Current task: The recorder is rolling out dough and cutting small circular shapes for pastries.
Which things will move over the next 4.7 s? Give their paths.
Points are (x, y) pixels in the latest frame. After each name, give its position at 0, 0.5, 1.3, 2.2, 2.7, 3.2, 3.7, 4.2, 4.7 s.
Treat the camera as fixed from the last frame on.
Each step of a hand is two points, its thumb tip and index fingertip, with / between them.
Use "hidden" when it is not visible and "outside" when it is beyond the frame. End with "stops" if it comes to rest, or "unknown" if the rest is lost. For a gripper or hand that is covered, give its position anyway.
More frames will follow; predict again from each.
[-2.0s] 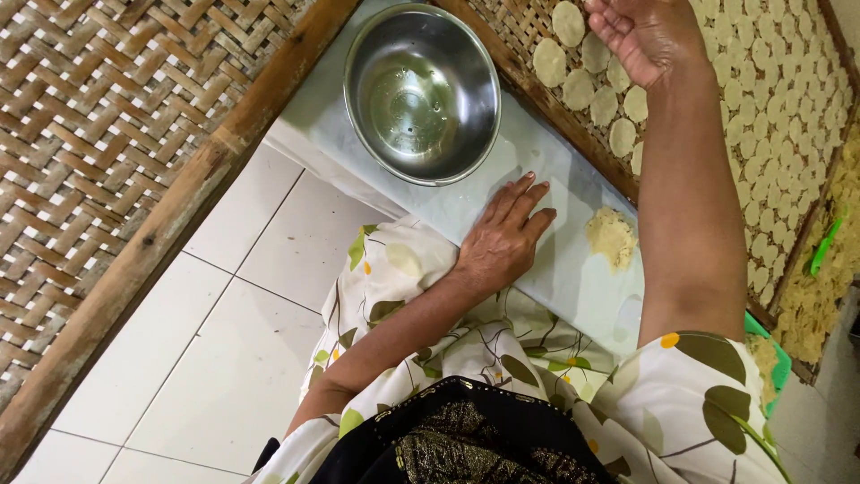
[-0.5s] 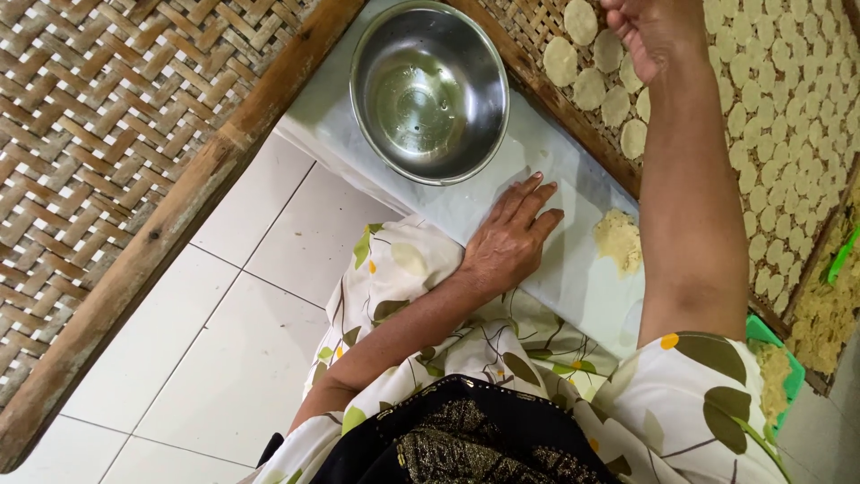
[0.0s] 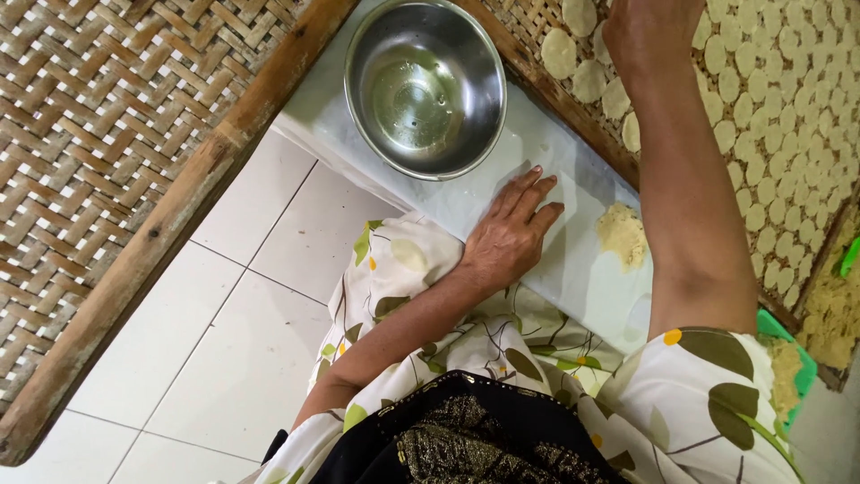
lump of yellow dough: (622, 234) (622, 234) (613, 248) (607, 282) (607, 282) (613, 294) (613, 285) (720, 368) (720, 368)
plastic-wrapped wooden rolling pin: hidden hidden (688, 391) (688, 391) (688, 391) (688, 391) (693, 387) (689, 326) (623, 275)
small translucent plastic cutter cup: (640, 317) (640, 317) (640, 317) (640, 317) (671, 329) (707, 343) (748, 346) stops
left hand: (538, 222)/(555, 208) (526, 224)/(551, 216) (518, 238)/(546, 236) (507, 230)/(539, 226) (510, 229)/(541, 224) (579, 283)/(608, 250) (584, 255)/(631, 243) (652, 267)/(718, 290) (640, 227)/(632, 187)

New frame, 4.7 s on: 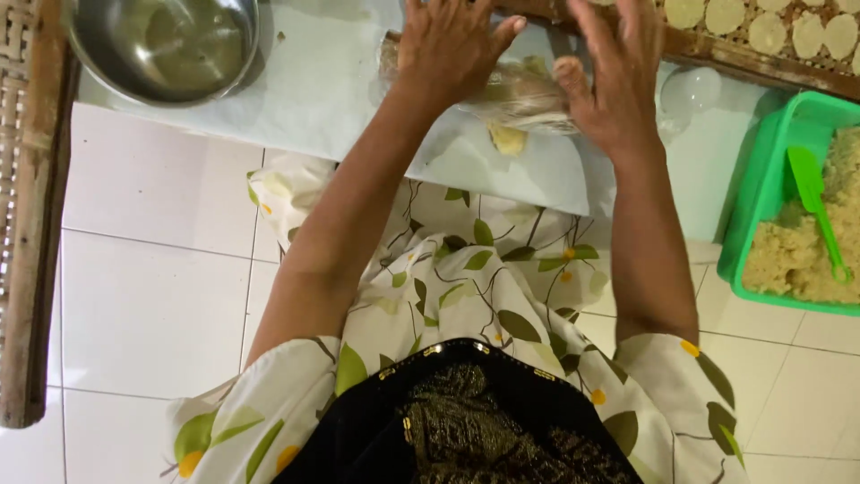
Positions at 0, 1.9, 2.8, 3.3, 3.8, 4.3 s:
plastic-wrapped wooden rolling pin: (508, 91) (523, 120) (513, 115) (511, 115) (541, 98) (528, 104)
right hand: (554, 74)/(571, 6) (565, 82)/(580, 32) (610, 115)/(622, 61) (619, 105)/(603, 68) (725, 92)/(681, 60) (702, 103)/(696, 72)

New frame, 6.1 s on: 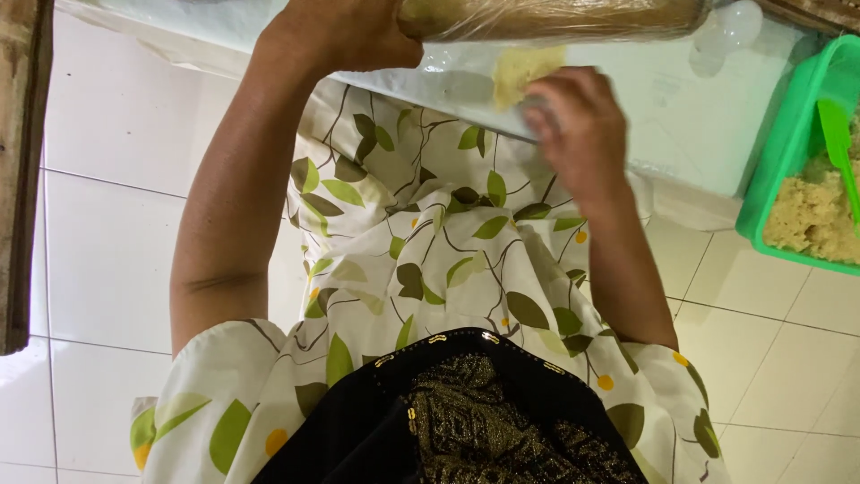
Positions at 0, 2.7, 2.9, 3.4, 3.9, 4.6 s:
lump of yellow dough: (527, 70) (538, 41) (538, 41) (538, 41) (530, 59) (530, 73)
plastic-wrapped wooden rolling pin: (517, 13) (511, 67) (511, 73) (503, 84) (504, 59) (506, 14)
right hand: (544, 97)/(539, 81) (614, 45)/(615, 1) (612, 63)/(622, 14) (579, 123)/(632, 55) (532, 128)/(555, 104) (628, 113)/(613, 91)

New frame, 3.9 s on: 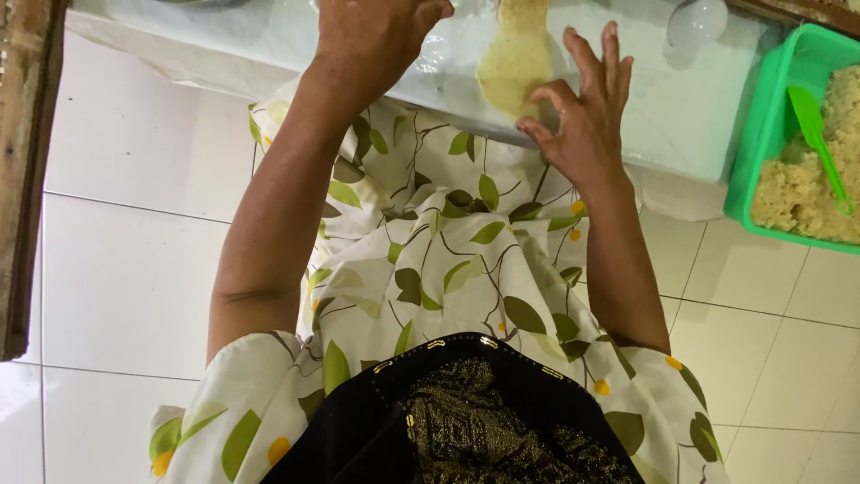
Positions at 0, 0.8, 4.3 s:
plastic-wrapped wooden rolling pin: (491, 59) (491, 16) (511, 68)
left hand: (447, 9)/(434, 5) (438, 50)/outside (505, 30)/outside
right hand: (520, 126)/(541, 102) (610, 108)/(594, 87) (578, 42)/outside

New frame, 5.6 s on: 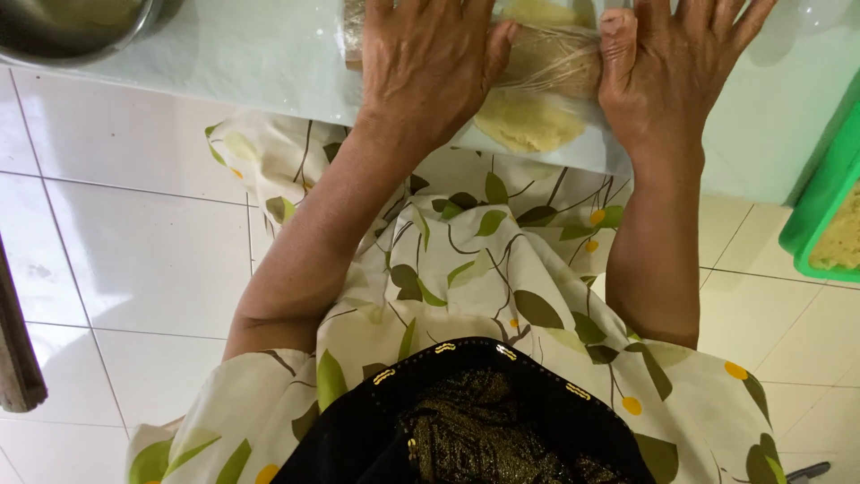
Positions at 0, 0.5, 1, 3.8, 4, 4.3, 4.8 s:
plastic-wrapped wooden rolling pin: (524, 56) (523, 64) (543, 34) (532, 52) (529, 54) (524, 70) (540, 27)
right hand: (622, 18)/outside (602, 66)/outside (605, 91)/(637, 15) (611, 49)/outside (604, 68)/outside (584, 111)/(633, 31) (593, 78)/(614, 30)

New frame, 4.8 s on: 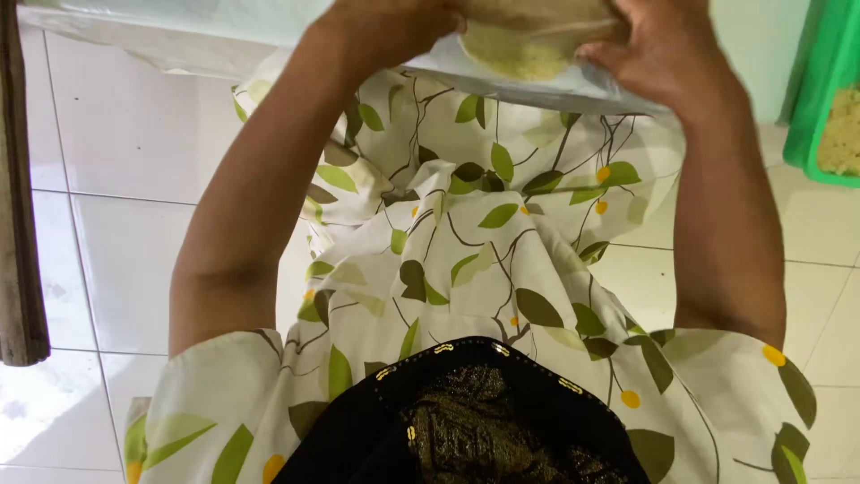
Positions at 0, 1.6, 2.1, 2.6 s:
lump of yellow dough: (519, 48) (519, 48) (519, 48) (527, 4)
plastic-wrapped wooden rolling pin: (524, 11) hidden (513, 41) hidden

